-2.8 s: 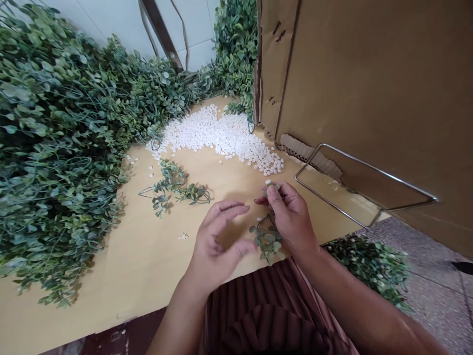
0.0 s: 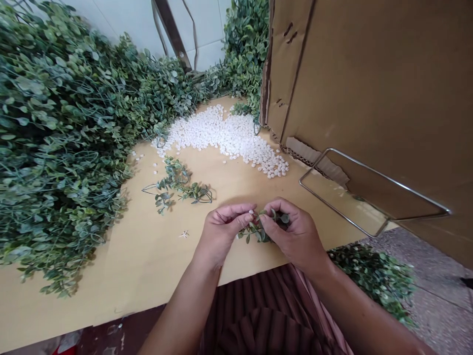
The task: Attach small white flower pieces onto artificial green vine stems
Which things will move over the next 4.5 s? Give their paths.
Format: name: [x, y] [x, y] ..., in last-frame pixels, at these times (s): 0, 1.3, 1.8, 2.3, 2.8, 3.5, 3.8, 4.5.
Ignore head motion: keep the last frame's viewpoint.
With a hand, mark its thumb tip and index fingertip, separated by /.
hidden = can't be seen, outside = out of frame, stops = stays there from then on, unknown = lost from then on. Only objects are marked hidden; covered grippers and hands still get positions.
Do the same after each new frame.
green leafy vine sprig: [262, 227] [262, 228] [263, 227] [271, 215] [275, 260] [302, 281] [296, 281] [298, 292]
small white flower piece: [251, 212] [257, 214] [269, 205] [281, 196] hidden hidden hidden hidden
left hand: [259, 217]/[253, 207] [264, 218]/[256, 212] [268, 217]/[260, 214] [254, 224]/[259, 211] [262, 220]/[262, 214] [260, 184]/[264, 181] [224, 161]/[229, 158] [264, 204]/[261, 201]
right hand: [262, 216]/[266, 221] [263, 216]/[267, 222] [262, 215]/[266, 221] [283, 198]/[283, 200] [278, 206]/[278, 213] [274, 207]/[272, 220] [275, 204]/[272, 216] [266, 213]/[272, 230]

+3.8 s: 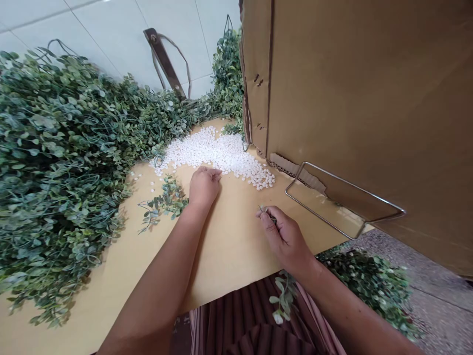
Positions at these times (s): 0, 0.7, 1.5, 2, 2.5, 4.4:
green leafy vine sprig: [284, 286] [285, 296] [286, 297] [286, 298] [290, 300] hidden
left hand: [217, 176]/[221, 173] [250, 214]/[249, 212] [250, 223]/[252, 218] [253, 226]/[250, 221] [256, 227]/[252, 224] [176, 214]/[180, 202]
right hand: [261, 214]/[261, 225] [254, 223]/[260, 239] [256, 227]/[268, 242] [258, 229]/[270, 242] [259, 231]/[269, 245] unknown

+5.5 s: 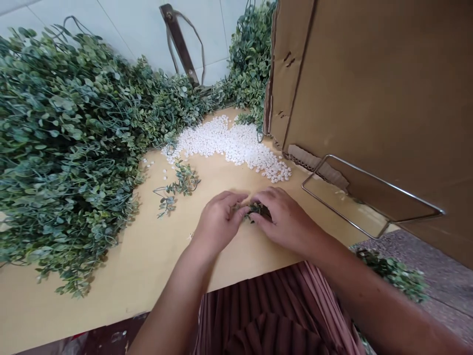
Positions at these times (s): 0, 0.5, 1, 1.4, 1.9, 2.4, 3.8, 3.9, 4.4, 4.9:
green leafy vine sprig: [256, 210] [256, 217] [261, 216] [263, 213] [262, 214] [262, 226] [265, 223] [263, 225] [258, 229] [261, 225]
small white flower piece: hidden hidden hidden hidden [245, 192] [251, 209] [261, 204] [264, 206] [242, 222] [246, 229]
left hand: [244, 206]/[247, 198] [245, 209]/[248, 211] [247, 174]/[251, 170] [251, 163]/[250, 164] [256, 193]/[249, 188] [259, 213]/[252, 208] [254, 221]/[251, 214] [254, 218]/[250, 216] [246, 211]/[242, 211] [239, 215]/[245, 216]
right hand: [253, 211]/[251, 208] [258, 212]/[254, 213] [268, 207]/[262, 212] [269, 202]/[270, 215] [267, 205]/[266, 214] [262, 210]/[261, 222] [262, 208]/[262, 217] [268, 210]/[263, 218] [260, 219]/[260, 214] [257, 217]/[254, 215]

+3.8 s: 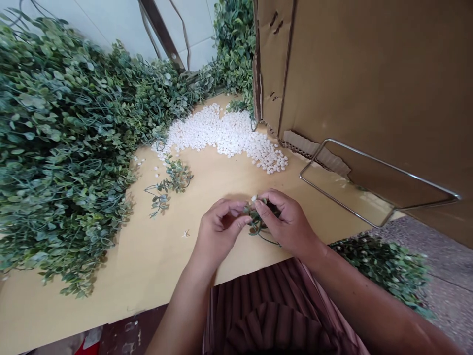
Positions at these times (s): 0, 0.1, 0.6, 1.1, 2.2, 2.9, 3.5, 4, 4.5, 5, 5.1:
green leafy vine sprig: [259, 219] [257, 221] [251, 225] [254, 221] [276, 222] [271, 221] [258, 227] stops
small white flower piece: [254, 198] [257, 200] [234, 218] [238, 226] hidden hidden hidden hidden hidden hidden hidden
left hand: [248, 216]/[244, 209] [248, 213]/[244, 211] [238, 207]/[234, 207] [232, 212]/[237, 213] [249, 162]/[252, 162] [249, 174]/[249, 176] [256, 210]/[249, 205] [254, 210]/[252, 205] [258, 211]/[251, 209] [256, 210]/[254, 204] [257, 210]/[254, 205]
right hand: [255, 202]/[256, 212] [260, 205]/[257, 213] [253, 215]/[254, 208] [249, 213]/[247, 210] [272, 203]/[266, 208] [266, 200]/[262, 211] [254, 208]/[255, 221] stops

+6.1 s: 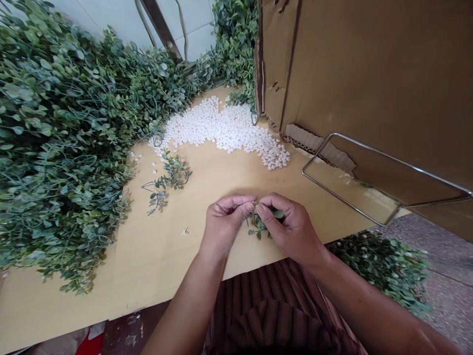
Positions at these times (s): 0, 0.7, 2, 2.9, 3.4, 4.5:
green leafy vine sprig: [262, 223] [266, 214] [263, 263] [273, 234] [297, 241] [271, 232]
small white flower piece: hidden [261, 195] [264, 263] [278, 239] [284, 241] hidden
left hand: [261, 205]/[254, 201] [246, 203]/[245, 192] [250, 243]/[252, 251] [259, 220]/[257, 223] [263, 166]/[267, 164] [267, 207]/[259, 201]
right hand: [258, 206]/[256, 218] [265, 199]/[263, 209] [270, 202]/[261, 210] [275, 213]/[271, 220] [290, 209]/[289, 219] [270, 208]/[273, 219]

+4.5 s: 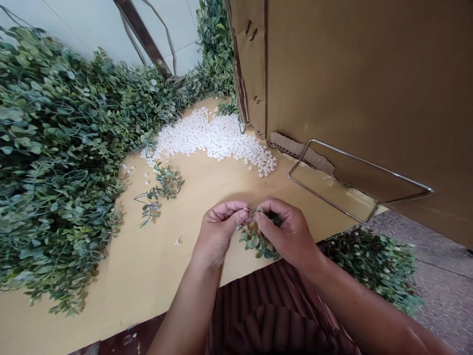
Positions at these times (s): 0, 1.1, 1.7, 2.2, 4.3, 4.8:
green leafy vine sprig: [169, 180] [169, 180] [169, 180] [169, 180] [201, 193] [218, 211]
blue-green leafy vine sprig: [151, 205] [151, 205] [151, 205] [151, 205] [167, 221] [152, 230]
left hand: [253, 212]/[247, 207] [253, 211]/[248, 202] [254, 212]/[250, 207] [255, 212]/[249, 207] [193, 212]/[187, 214] [165, 213]/[162, 217]
right hand: [257, 213]/[260, 224] [258, 214]/[262, 226] [258, 213]/[259, 225] [260, 212]/[261, 223] [201, 222]/[206, 183] [224, 209]/[229, 218]

